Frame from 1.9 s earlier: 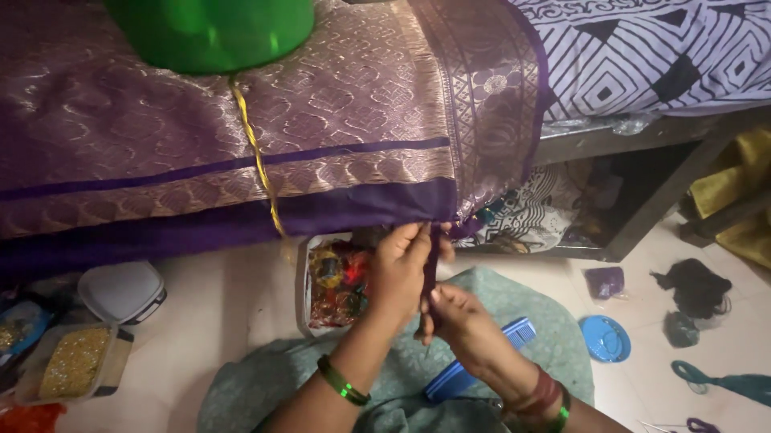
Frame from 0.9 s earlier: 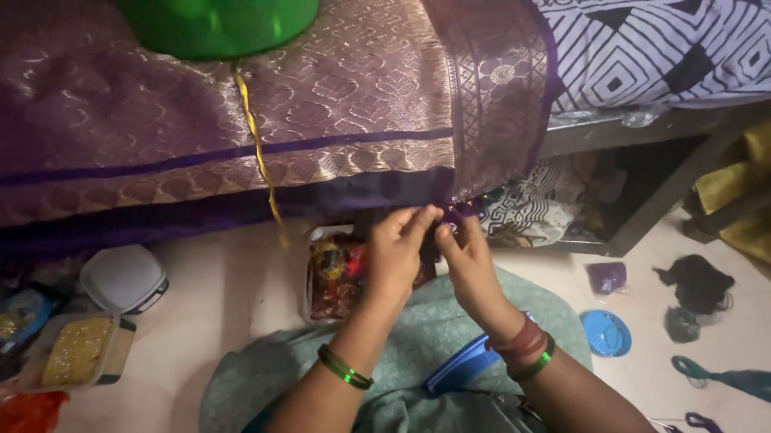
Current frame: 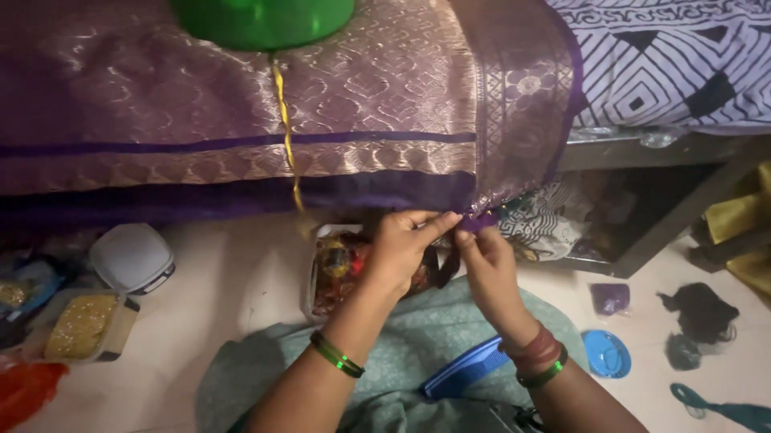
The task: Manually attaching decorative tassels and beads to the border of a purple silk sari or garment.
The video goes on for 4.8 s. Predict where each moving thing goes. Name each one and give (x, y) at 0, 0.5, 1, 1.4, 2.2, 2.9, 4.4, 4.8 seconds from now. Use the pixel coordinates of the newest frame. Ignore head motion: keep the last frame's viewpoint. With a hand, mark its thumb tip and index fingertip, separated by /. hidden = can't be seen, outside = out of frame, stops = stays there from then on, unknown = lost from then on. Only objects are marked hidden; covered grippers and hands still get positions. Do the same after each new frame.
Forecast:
purple thread bundle with needle: (447, 262) (436, 253) (470, 240) (463, 240) (450, 238) (451, 241) hidden (430, 261)
short thin gold thread: hidden hidden hidden hidden (456, 245) (466, 229) (472, 235) (464, 233)
left hand: (452, 218)/(458, 219) (441, 218)/(438, 222) (450, 212)/(458, 214) (453, 213)/(449, 211) (444, 211)/(455, 214) (447, 216)/(457, 228) (456, 229)/(454, 235) (439, 226)/(444, 220)
right hand: (461, 233)/(451, 230) (458, 217)/(451, 221) (494, 240)/(490, 232) (564, 263)/(538, 258) (465, 254)/(458, 251) (486, 269)/(478, 238) (494, 234)/(481, 226) (436, 216)/(418, 206)

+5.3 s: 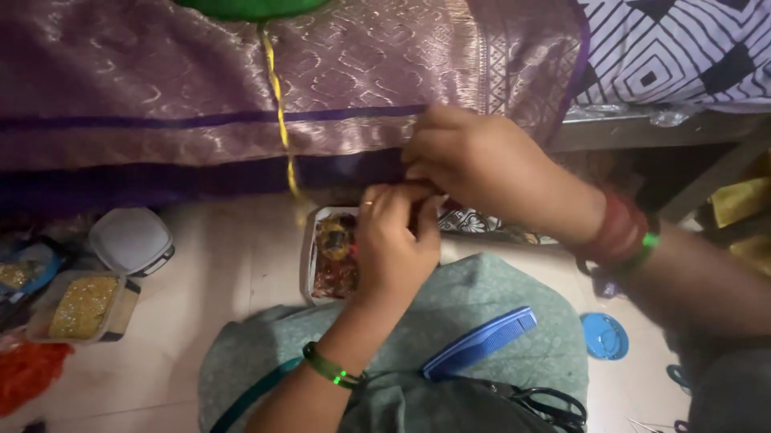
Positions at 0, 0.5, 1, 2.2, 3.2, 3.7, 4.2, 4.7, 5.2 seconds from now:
purple thread bundle with needle: (434, 242) (436, 240) hidden hidden (453, 222) (446, 231) (440, 240) (448, 244) (456, 248)
short thin gold thread: (457, 212) (447, 209) hidden (449, 206) (439, 194) (460, 208) (459, 203) (458, 197) (457, 190)
left hand: (433, 205)/(430, 195) (435, 204)/(435, 197) (438, 208)/(436, 201) (440, 204)/(439, 200) (426, 198)/(417, 193) (456, 213)/(452, 209) (446, 215)/(448, 211) (444, 213)/(441, 204) (458, 226)/(455, 223)
right hand: (425, 177)/(412, 159) (492, 229)/(473, 217) (432, 179)/(424, 169) (463, 190)/(462, 172) (454, 196)/(453, 200) (464, 207)/(471, 202) (473, 208)/(462, 184) (465, 213)/(459, 196) (481, 169)/(475, 164)

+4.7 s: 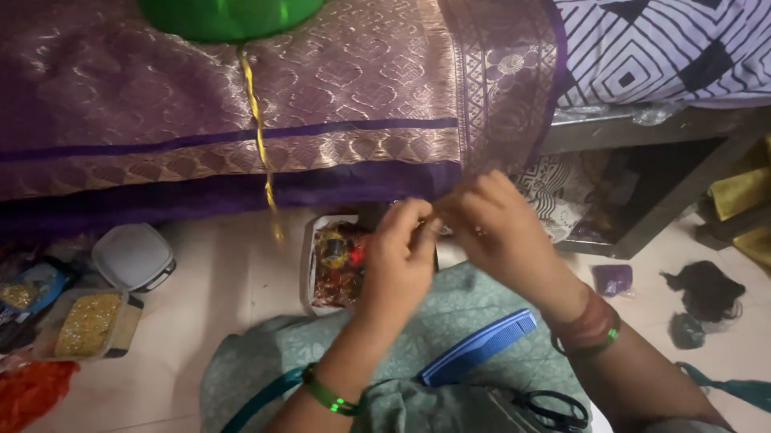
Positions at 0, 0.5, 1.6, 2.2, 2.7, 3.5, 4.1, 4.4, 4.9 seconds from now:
purple thread bundle with needle: (439, 252) (446, 256) (433, 234) (440, 243) (431, 255) (430, 261) (427, 238) stops
short thin gold thread: (444, 205) (442, 199) (439, 213) (454, 209) (438, 208) (447, 214) (431, 212) (437, 223) (427, 213)
left hand: (432, 222)/(428, 214) (445, 235)/(442, 231) (423, 202)/(417, 205) (441, 215)/(440, 208) (432, 209)/(431, 212) (443, 219)/(440, 217) (407, 201)/(404, 205) (437, 237)/(435, 235) (427, 229)/(422, 230)
right hand: (450, 222)/(443, 205) (464, 178)/(456, 174) (467, 220)/(447, 207) (466, 226)/(462, 219) (445, 212)/(449, 171) (459, 231)/(453, 213) (460, 213)/(463, 210) (452, 282)/(445, 272) unknown

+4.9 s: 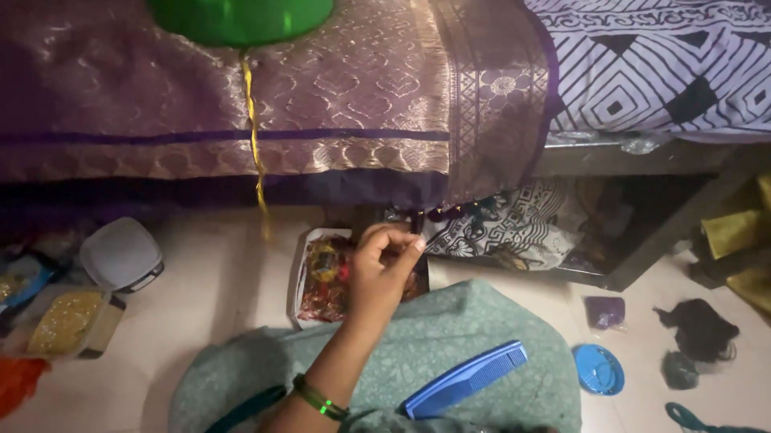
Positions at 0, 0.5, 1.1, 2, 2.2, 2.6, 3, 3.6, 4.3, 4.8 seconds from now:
purple silk sari with gold border: (277, 108) (277, 108) (277, 108) (277, 108) (277, 108) (277, 108) (277, 108) (277, 108) (277, 108) (292, 119)
black-handled scissors: hidden hidden (492, 272) (529, 241) (510, 225) (498, 223) (505, 229) hidden hidden (492, 408)
short thin gold thread: (420, 229) (413, 199) (402, 212) hidden hidden hidden hidden hidden hidden hidden
left hand: (420, 245)/(414, 245) (404, 205)/(398, 208) (392, 220)/(387, 223) (418, 213)/(418, 210) (419, 217)/(426, 218) (420, 220)/(429, 221) (421, 220)/(430, 224) (425, 270)/(436, 278) (392, 263)/(391, 244) (432, 203)/(448, 213)

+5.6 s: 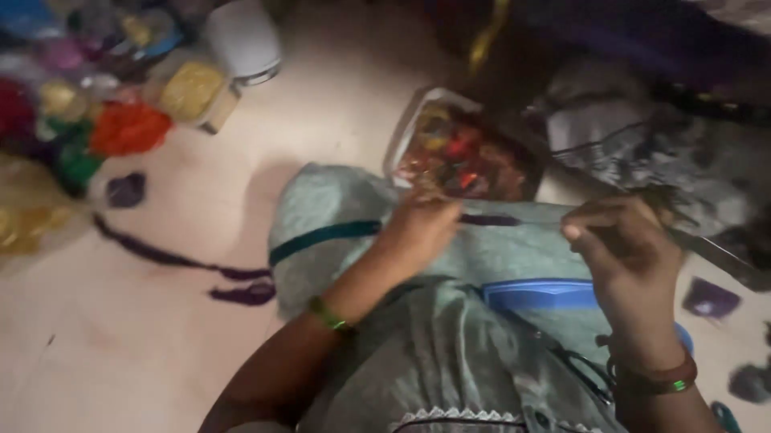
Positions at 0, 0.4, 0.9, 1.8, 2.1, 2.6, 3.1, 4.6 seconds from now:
purple silk sari with gold border: (651, 30) (651, 30) (651, 30) (651, 30) (651, 30) outside outside outside
purple thread bundle with needle: (484, 220) (345, 264) (309, 272) (309, 272) hidden hidden hidden hidden
teal thread bundle with needle: (323, 236) (323, 236) (302, 234) (639, 245) (581, 191) (592, 171) (584, 181) (650, 149)
left hand: (454, 228)/(452, 220) (298, 252)/(299, 246) (412, 223)/(406, 215) (482, 223)/(467, 223) (578, 137)/(565, 125) (617, 139)/(613, 148) (617, 138)/(623, 144) (614, 134)/(596, 175)
right hand: (560, 230)/(564, 224) (427, 258)/(422, 248) (488, 251)/(486, 234) outside (606, 214)/(610, 208) (616, 170)/(619, 151) (631, 167)/(642, 145) (634, 147)/(655, 139)

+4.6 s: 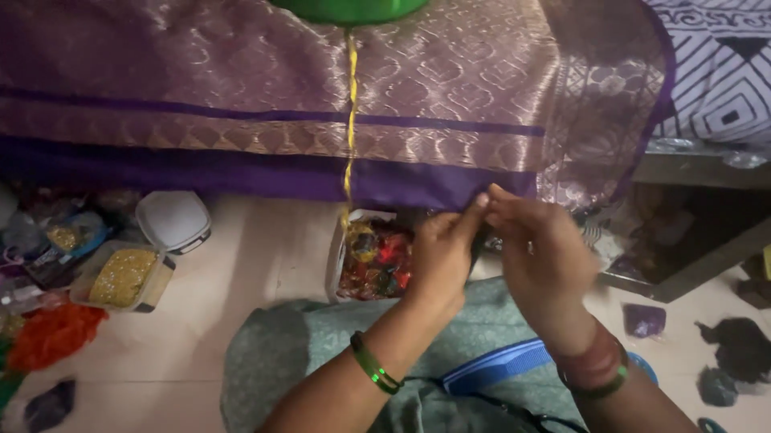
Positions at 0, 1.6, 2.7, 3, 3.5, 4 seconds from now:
purple silk sari with gold border: (367, 102) (352, 102) (346, 93) (362, 123) (368, 83) (357, 120)
teal thread bundle with needle: (478, 244) (464, 264) (468, 265) (484, 258) (473, 256) (465, 245)
blue plastic comb: (502, 364) (502, 364) (502, 364) (502, 364) (502, 364) (489, 380)
left hand: (484, 199)/(485, 234) (460, 225)/(470, 214) (319, 164)/(333, 148) (292, 158)/(314, 145) (452, 214)/(466, 214) (490, 192)/(487, 200)

